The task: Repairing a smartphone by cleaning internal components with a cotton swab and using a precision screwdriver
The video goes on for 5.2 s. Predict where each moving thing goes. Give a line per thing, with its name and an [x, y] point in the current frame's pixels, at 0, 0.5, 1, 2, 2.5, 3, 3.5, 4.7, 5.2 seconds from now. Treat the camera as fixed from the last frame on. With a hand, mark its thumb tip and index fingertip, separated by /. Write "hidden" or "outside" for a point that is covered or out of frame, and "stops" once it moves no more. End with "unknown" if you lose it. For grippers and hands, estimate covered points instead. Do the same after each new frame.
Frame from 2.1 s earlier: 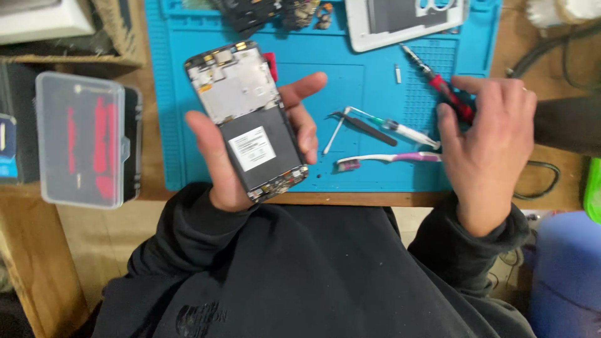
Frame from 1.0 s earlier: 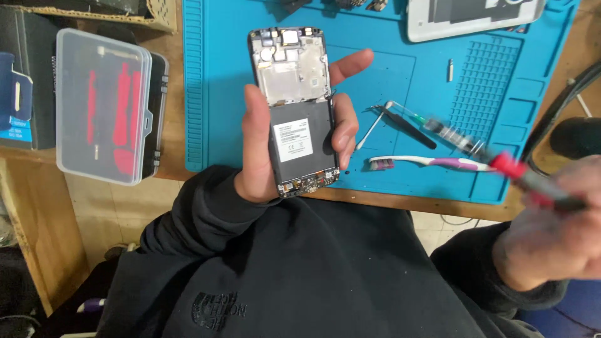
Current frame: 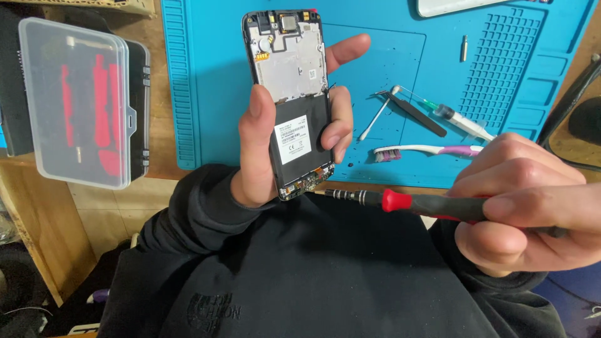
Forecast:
opened smartphone chassis: [290, 105] [289, 105] [283, 90] [282, 88] [284, 87] [282, 86] [278, 87] [279, 90] [284, 85]
red and black precision screwdriver: [423, 204] [418, 201] [388, 184] [383, 172] [384, 169] [384, 168] [385, 163] [386, 162] [388, 156]
left hand: [261, 93]/[357, 42] [260, 94]/[354, 42] [269, 77]/[339, 33] [273, 74]/[329, 32] [272, 73]/[329, 33] [275, 72]/[327, 31] [274, 74]/[323, 29] [278, 79]/[323, 30] [284, 80]/[321, 28]
right hand: [489, 237]/[503, 212] [477, 226]/[493, 202] [450, 199]/[424, 176] [403, 180]/[428, 164] [417, 181]/[425, 157] [400, 188]/[431, 162] [418, 169]/[427, 152] [414, 168]/[441, 148] [407, 192]/[450, 128]

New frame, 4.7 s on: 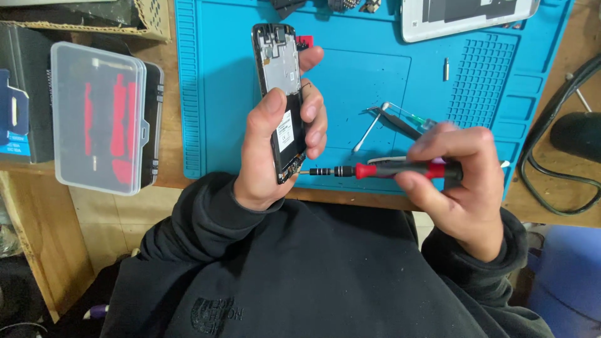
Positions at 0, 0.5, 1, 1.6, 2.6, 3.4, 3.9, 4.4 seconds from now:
opened smartphone chassis: [281, 103] [285, 99] [281, 101] [278, 101] [279, 99] [298, 104] [268, 98] [257, 100]
red and black precision screwdriver: [378, 170] [380, 163] [381, 164] [383, 165] [375, 162] [359, 202] [358, 203] [377, 206]
left hand: [280, 93]/[320, 53] [285, 94]/[318, 50] [282, 93]/[314, 51] [282, 97]/[309, 49] [286, 95]/[308, 46] [309, 101]/[326, 52] [272, 100]/[290, 42] [256, 97]/[277, 38]
right hand: [404, 175]/[428, 156] [398, 196]/[434, 137] [417, 162]/[427, 145] [437, 153]/[421, 149] [420, 191]/[417, 137] [342, 194]/[356, 140] [347, 208]/[376, 195] [377, 214]/[390, 202]

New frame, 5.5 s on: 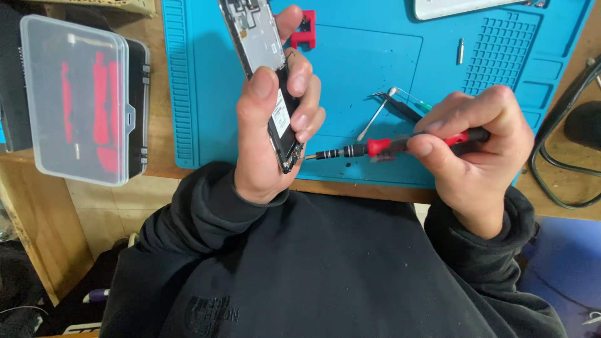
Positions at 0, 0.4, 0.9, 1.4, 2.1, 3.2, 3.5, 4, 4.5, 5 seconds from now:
left hand: [267, 74]/[296, 15] [267, 75]/[300, 20] [271, 78]/[294, 17] [269, 80]/[292, 17] [271, 82]/[294, 16] [280, 81]/[300, 72] [276, 84]/[298, 77] [276, 82]/[299, 70] [277, 81]/[299, 71] [273, 84]/[294, 91]
right hand: [413, 135]/[446, 133] [411, 132]/[445, 132] [427, 131]/[415, 126] [421, 150]/[447, 113] [409, 151]/[440, 116] [430, 138]/[413, 125] [414, 142]/[414, 129] [411, 153]/[440, 118] [417, 145]/[436, 122] [418, 144]/[435, 120]

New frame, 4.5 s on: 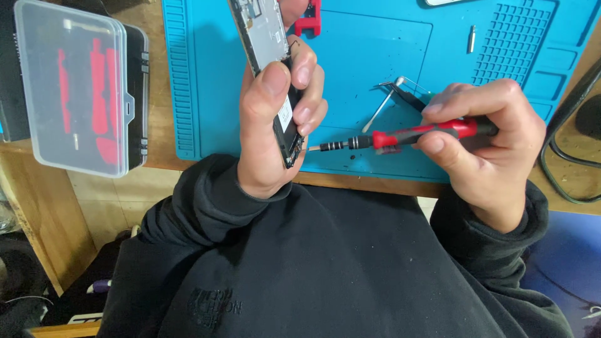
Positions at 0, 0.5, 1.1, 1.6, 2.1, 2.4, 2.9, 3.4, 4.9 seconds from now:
opened smartphone chassis: [269, 66] [266, 68] [265, 67] [289, 84] [304, 102] [296, 99] [343, 133] [342, 168] [261, 50]
red and black precision screwdriver: [398, 137] [396, 137] [397, 138] [406, 134] [422, 122] [471, 93] [463, 122] [478, 125] [466, 178]
left hand: [281, 68]/[304, 58] [278, 71]/[298, 79] [273, 74]/[298, 81] [301, 80]/[328, 21] [319, 102]/[344, 47] [306, 114]/[334, 51] [365, 170]/[370, 109] [372, 194]/[373, 148] [263, 79]/outside
right hand: [425, 137]/[445, 114] [425, 137]/[443, 111] [426, 137]/[444, 113] [448, 137]/[451, 118] [473, 117]/[460, 111] [532, 96]/[514, 90] [535, 126]/[501, 120] [558, 126]/[525, 119] [537, 192]/[555, 164]

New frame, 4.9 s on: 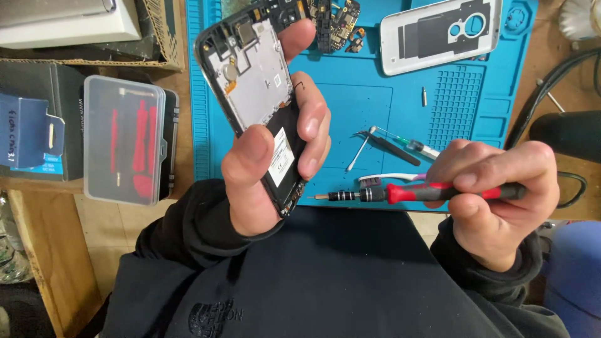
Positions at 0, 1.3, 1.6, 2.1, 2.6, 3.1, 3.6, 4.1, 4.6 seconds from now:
opened smartphone chassis: [263, 115] [284, 103] [280, 102] [274, 103] [255, 108] [260, 134] [226, 122] [229, 121] [232, 122]
red and black precision screwdriver: [415, 192] [385, 175] [391, 176] [392, 170] [426, 160] [431, 141] [373, 110] [374, 108] [369, 104]
left hand: [264, 131]/[307, 36] [294, 104]/[311, 43] [291, 102]/[308, 40] [280, 100]/[302, 39] [242, 105]/[280, 41] [233, 136]/[250, 52] [184, 122]/[200, 48] [197, 119]/[202, 48] [202, 122]/[211, 50]
right hand: [459, 197]/[475, 178] [410, 192]/[409, 148] [413, 186]/[424, 160] [428, 176]/[424, 161] [469, 161]/[463, 152] [485, 142]/[469, 135] [407, 114]/[398, 108] [404, 114]/[399, 110] [396, 114]/[391, 109]

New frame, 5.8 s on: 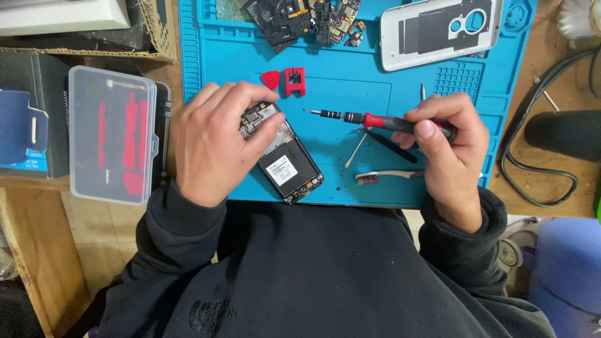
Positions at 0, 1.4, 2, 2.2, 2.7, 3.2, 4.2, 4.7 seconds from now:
opened smartphone chassis: [277, 152] [281, 154] [281, 154] [281, 154] [281, 154] [278, 156] [278, 166] [298, 141]
red and black precision screwdriver: [383, 122] [416, 108] [428, 92] [430, 99] [451, 151] [317, 178] [340, 162] [407, 132]
left hand: [282, 111]/[270, 100] [294, 79]/[289, 74] [254, 185]/[301, 150] [262, 180]/[309, 156] [244, 169]/[277, 108] [263, 174]/[303, 122] [273, 174]/[303, 131] [291, 182]/[242, 78]
right hand: [423, 122]/[417, 118] [461, 113]/[451, 111] [462, 117]/[461, 106] [460, 129]/[466, 110] [504, 175]/[483, 144] [298, 195]/[317, 168] [322, 177]/[320, 158] [370, 147]/[360, 133]

